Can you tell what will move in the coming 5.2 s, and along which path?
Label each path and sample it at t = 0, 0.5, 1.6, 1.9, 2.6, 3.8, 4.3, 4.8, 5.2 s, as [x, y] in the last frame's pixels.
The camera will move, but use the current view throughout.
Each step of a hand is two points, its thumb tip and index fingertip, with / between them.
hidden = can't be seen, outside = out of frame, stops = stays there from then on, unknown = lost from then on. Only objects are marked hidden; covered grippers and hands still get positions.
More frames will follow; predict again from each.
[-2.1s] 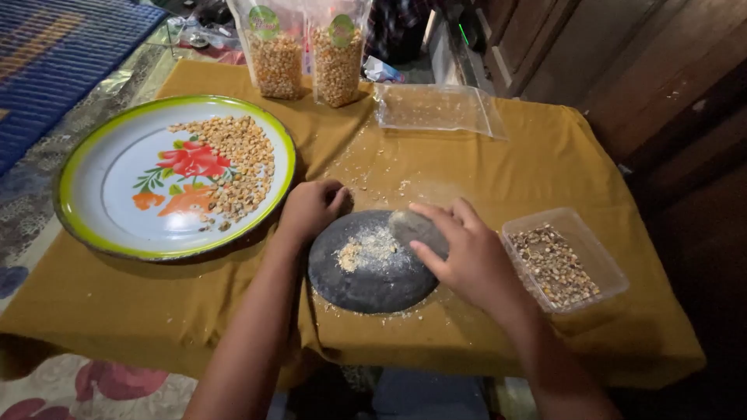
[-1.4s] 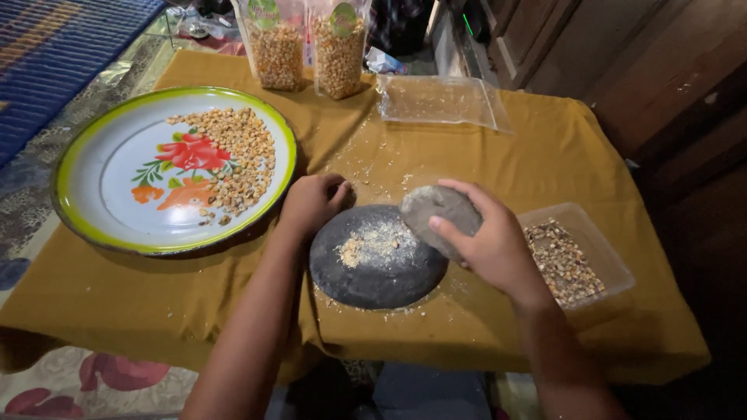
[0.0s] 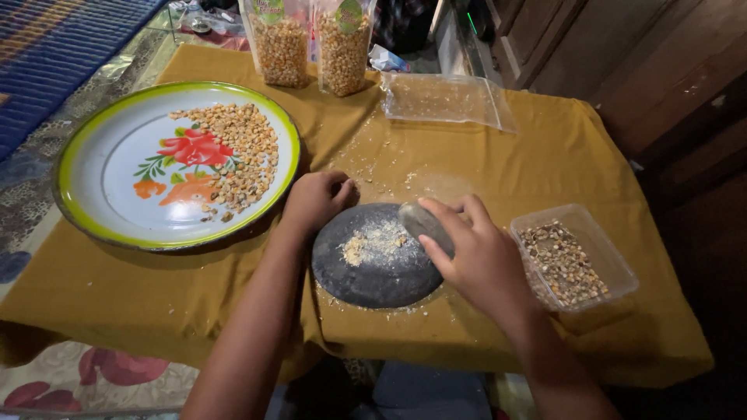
small grey oval pounding stone: [426, 228] [415, 228] [421, 223] [406, 228] [433, 200] [446, 168] stops
left hand: [355, 182]/[352, 185] [355, 183]/[353, 185] [356, 183]/[353, 185] [355, 184]/[352, 185] [355, 182]/[352, 185] [387, 244]/[383, 236] [394, 249]/[391, 245] [217, 210]/[205, 204] [208, 198]/[189, 187]
right hand: [425, 241]/[424, 205] [415, 243]/[410, 210] [419, 241]/[414, 199] [407, 244]/[399, 208] [425, 218]/[426, 168] [447, 162]/[461, 144] [445, 163]/[460, 143] [445, 161]/[454, 145] [447, 160]/[454, 146]

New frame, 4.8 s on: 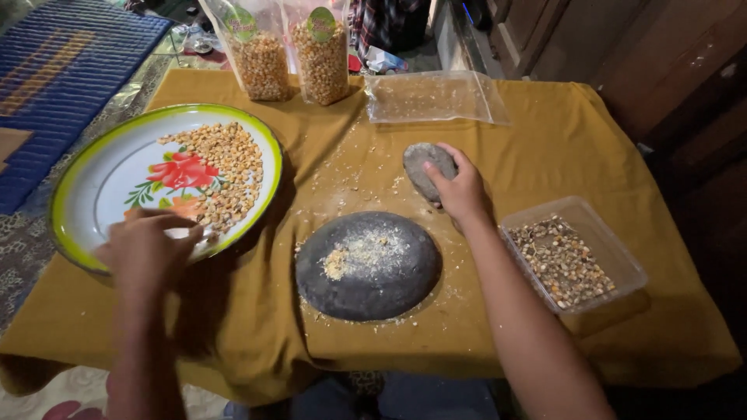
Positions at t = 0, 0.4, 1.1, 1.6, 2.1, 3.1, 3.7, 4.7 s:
left hand: [203, 230]/[192, 225] [193, 219]/[175, 210] [383, 256]/[383, 251] [337, 244]/[331, 236] [172, 229]/[167, 237] [565, 287]/[562, 285] [565, 283]/[562, 287] [566, 273]/[555, 266]

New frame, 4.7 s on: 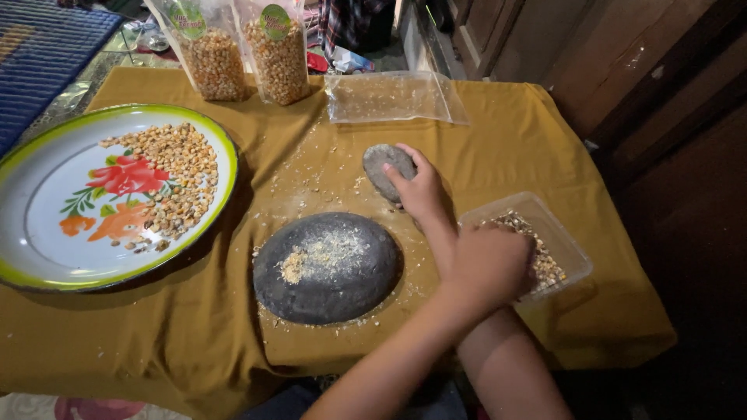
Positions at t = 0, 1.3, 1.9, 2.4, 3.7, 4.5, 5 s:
small grey oval pounding stone: [389, 170] [389, 171] [389, 170] [392, 174] [361, 235] [357, 229] [353, 233]
left hand: [523, 267]/[513, 260] [331, 260]/[333, 256] [302, 218]/[310, 212] [302, 191]/[307, 188] [304, 191]/[307, 190] stops
right hand: [387, 167]/[400, 143] [385, 166]/[400, 143] [386, 167]/[400, 144] [385, 168]/[401, 146] [363, 249]/[349, 215] [358, 243]/[345, 212] [353, 244]/[337, 211]

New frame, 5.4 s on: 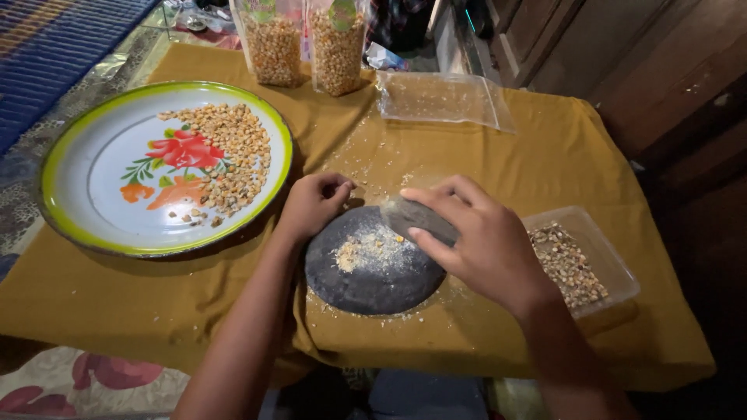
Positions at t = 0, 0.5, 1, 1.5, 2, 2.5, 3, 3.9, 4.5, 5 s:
small grey oval pounding stone: [418, 220] [398, 228] [383, 226] [386, 228] [389, 223] [390, 222] [388, 222] [387, 221] [433, 166] [433, 170]
right hand: [415, 233]/[407, 192] [396, 239]/[381, 207] [379, 240]/[362, 211] [384, 239]/[368, 204] [390, 233]/[375, 196] [388, 235]/[376, 201] [385, 234]/[373, 204] [384, 233]/[372, 201] [439, 159]/[448, 140] [437, 162]/[447, 143]

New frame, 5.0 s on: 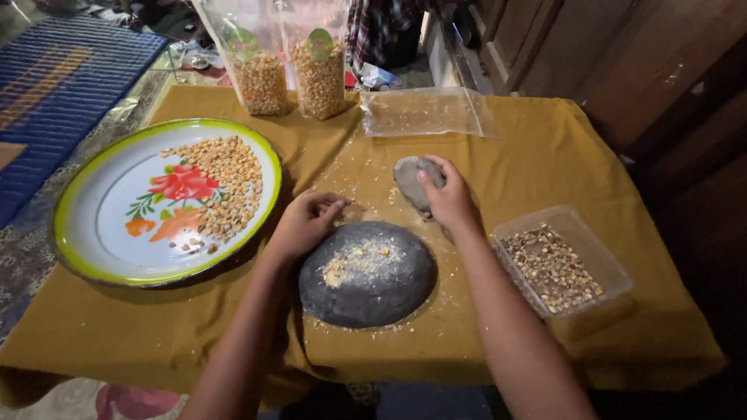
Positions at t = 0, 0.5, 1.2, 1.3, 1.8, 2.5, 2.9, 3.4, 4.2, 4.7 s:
left hand: [345, 207]/[349, 205] [390, 256]/[387, 251] [313, 226]/[311, 219] [269, 218]/[266, 216] [202, 223]/[200, 225] [361, 267]/[356, 266] [367, 262]/[361, 256] [256, 228]/[249, 223] [241, 213]/[228, 214] [414, 292]/[384, 254]

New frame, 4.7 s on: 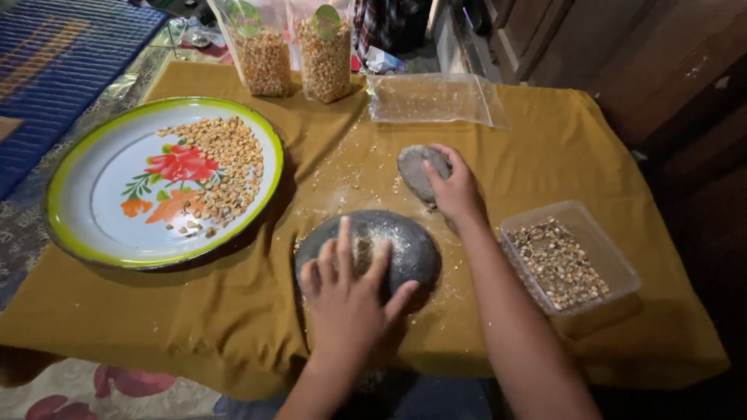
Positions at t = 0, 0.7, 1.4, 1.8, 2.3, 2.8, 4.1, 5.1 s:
left hand: [414, 284]/[384, 243] [433, 281]/[404, 238] [455, 276]/[445, 261] [536, 275]/[531, 275] [544, 266]/[540, 277] [568, 284]/[560, 292] [378, 253]/[370, 241] [372, 268]/[370, 262]

